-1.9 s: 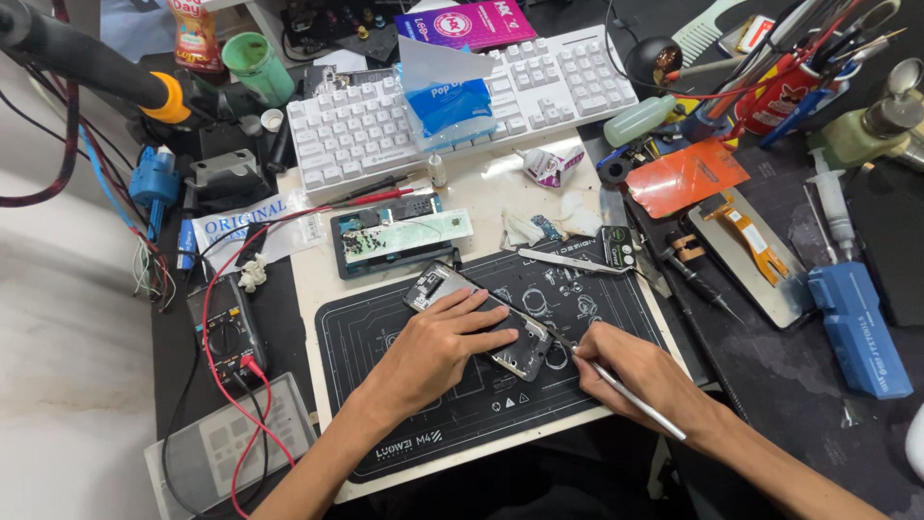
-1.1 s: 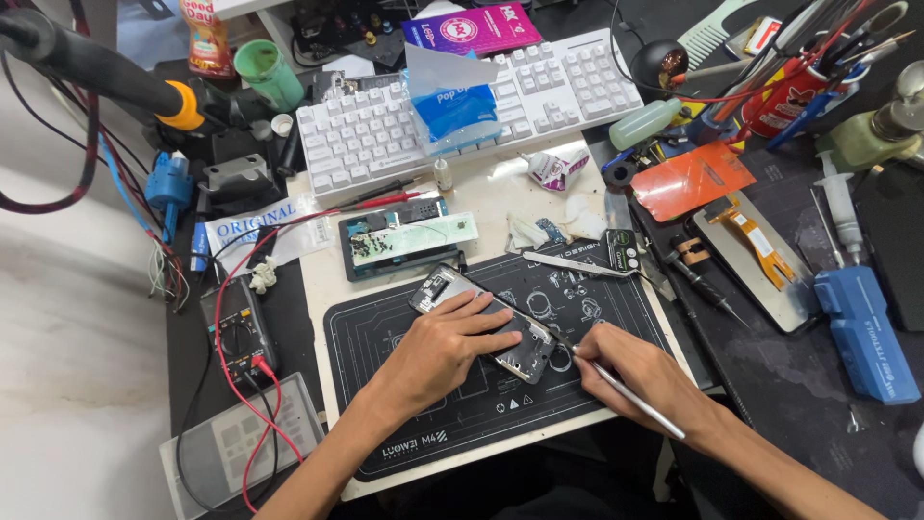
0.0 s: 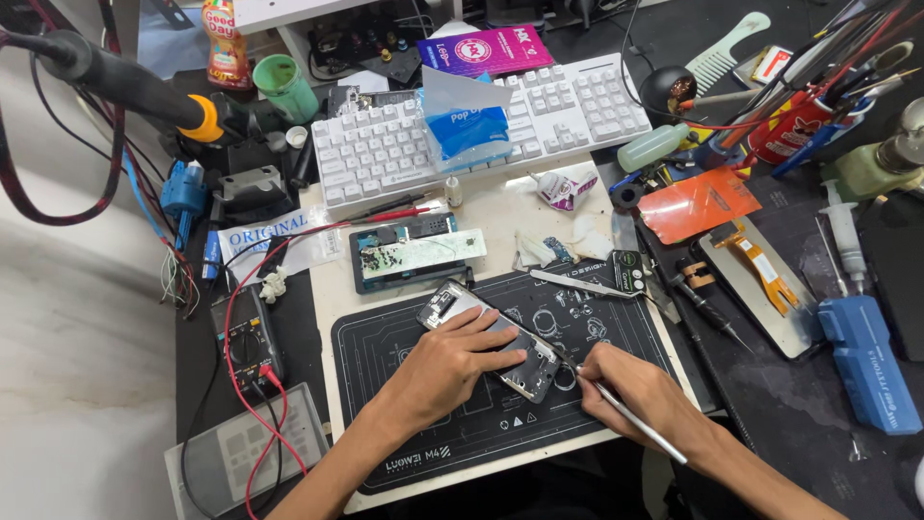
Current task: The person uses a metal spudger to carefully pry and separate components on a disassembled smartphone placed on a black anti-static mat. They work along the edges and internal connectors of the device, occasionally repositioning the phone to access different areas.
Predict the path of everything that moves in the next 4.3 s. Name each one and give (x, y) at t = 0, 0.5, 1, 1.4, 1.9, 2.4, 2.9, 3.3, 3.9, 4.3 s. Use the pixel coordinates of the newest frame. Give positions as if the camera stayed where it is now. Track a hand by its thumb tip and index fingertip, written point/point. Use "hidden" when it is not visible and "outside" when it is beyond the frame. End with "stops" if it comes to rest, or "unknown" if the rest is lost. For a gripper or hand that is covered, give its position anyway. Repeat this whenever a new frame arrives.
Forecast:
silver metal spudger: (622, 409) (623, 409) (639, 384) (648, 374) (644, 370) (637, 369) (637, 368) (635, 369) (637, 367) (640, 378)
right hand: (583, 390)/(591, 377) (582, 389)/(590, 378) (595, 364)/(600, 360) (603, 356)/(606, 348) (600, 357)/(600, 350) (600, 358)/(598, 351) (601, 358)/(599, 352) (600, 359)/(597, 351) (605, 358)/(602, 345) (607, 366)/(612, 353)

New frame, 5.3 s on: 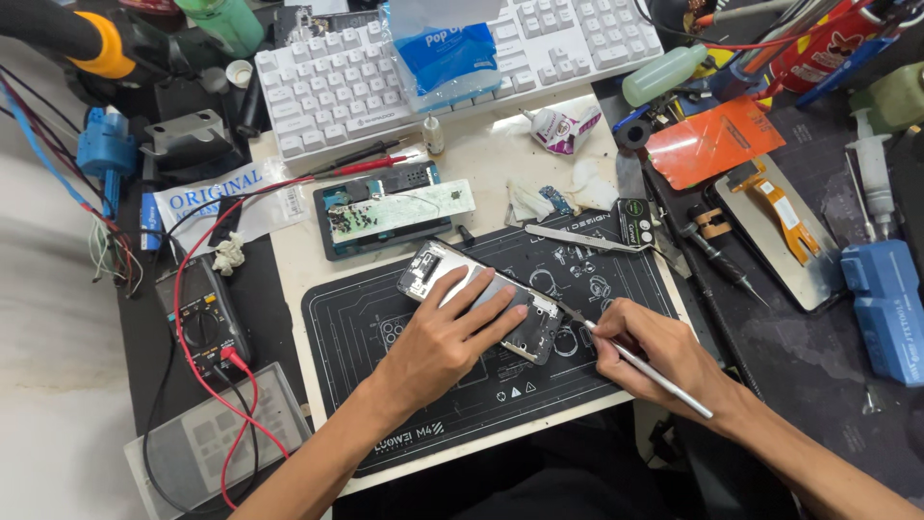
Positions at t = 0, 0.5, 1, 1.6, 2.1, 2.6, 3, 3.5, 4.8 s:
silver metal spudger: (635, 361) (632, 360) (636, 368) (627, 367) (628, 365) (624, 364) (632, 367) (632, 366) (615, 355)

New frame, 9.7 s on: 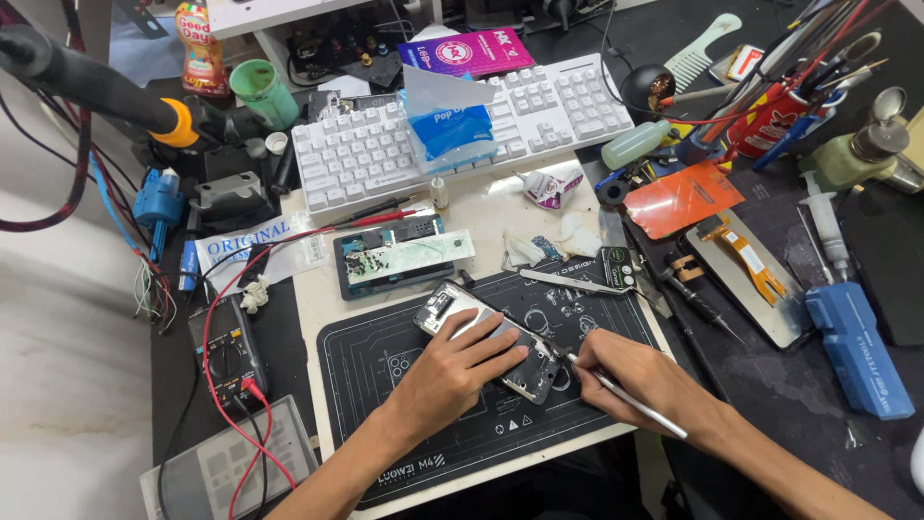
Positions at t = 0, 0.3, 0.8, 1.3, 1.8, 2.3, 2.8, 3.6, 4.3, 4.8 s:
silver metal spudger: (616, 390) (612, 389) (596, 377) (616, 391) (627, 396) (606, 386) (624, 394) (595, 379) (610, 386) (612, 388)
right hand: (580, 383)/(588, 368) (578, 384)/(584, 365) (569, 379)/(572, 357) (581, 387)/(588, 370) (591, 391)/(599, 375) (573, 381)/(580, 364) (588, 388)/(596, 373) (566, 378)/(569, 359) (578, 381)/(582, 363) (576, 382)/(584, 367)

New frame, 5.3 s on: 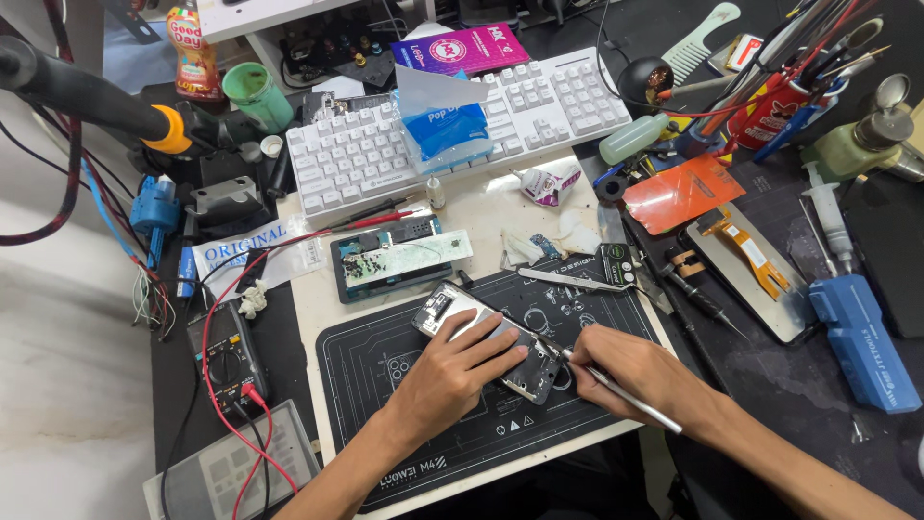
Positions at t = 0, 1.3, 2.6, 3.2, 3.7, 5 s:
silver metal spudger: (611, 386) (629, 396) (599, 381) (639, 393) stops
right hand: (576, 378)/(582, 363) (593, 388)/(599, 375) (566, 377)/(574, 362) (599, 383)/(603, 368) (593, 390)/(598, 367) (600, 389)/(598, 369)

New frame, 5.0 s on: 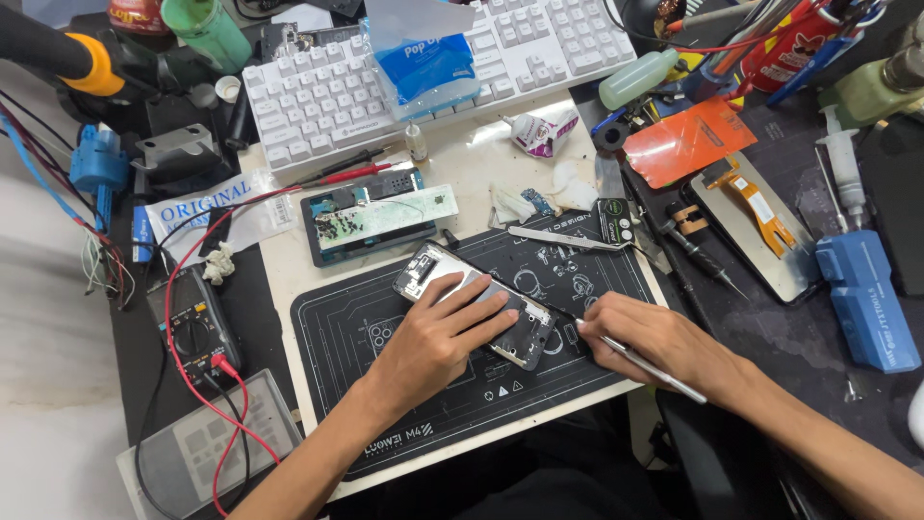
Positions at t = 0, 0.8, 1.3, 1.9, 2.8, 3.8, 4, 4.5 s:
disassembled smartphone frame: (475, 305) (479, 308) (488, 309) (482, 312) (487, 320) (488, 324) (486, 313) (485, 310)
silver metal spudger: (630, 355) (635, 366) (641, 371) (643, 374) (636, 360) (623, 378) (629, 372) (641, 362)
left hand: (467, 332)/(513, 313) (478, 330)/(518, 318) (486, 335)/(527, 312) (499, 345)/(528, 308) (508, 350)/(536, 311) (508, 356)/(529, 314) (505, 345)/(534, 306) (505, 344)/(532, 305)
right hand: (591, 351)/(589, 331) (595, 356)/(595, 340) (600, 363)/(605, 343) (600, 357)/(606, 340) (599, 343)/(600, 324) (586, 354)/(594, 333) (591, 352)/(594, 326) (597, 342)/(604, 326)

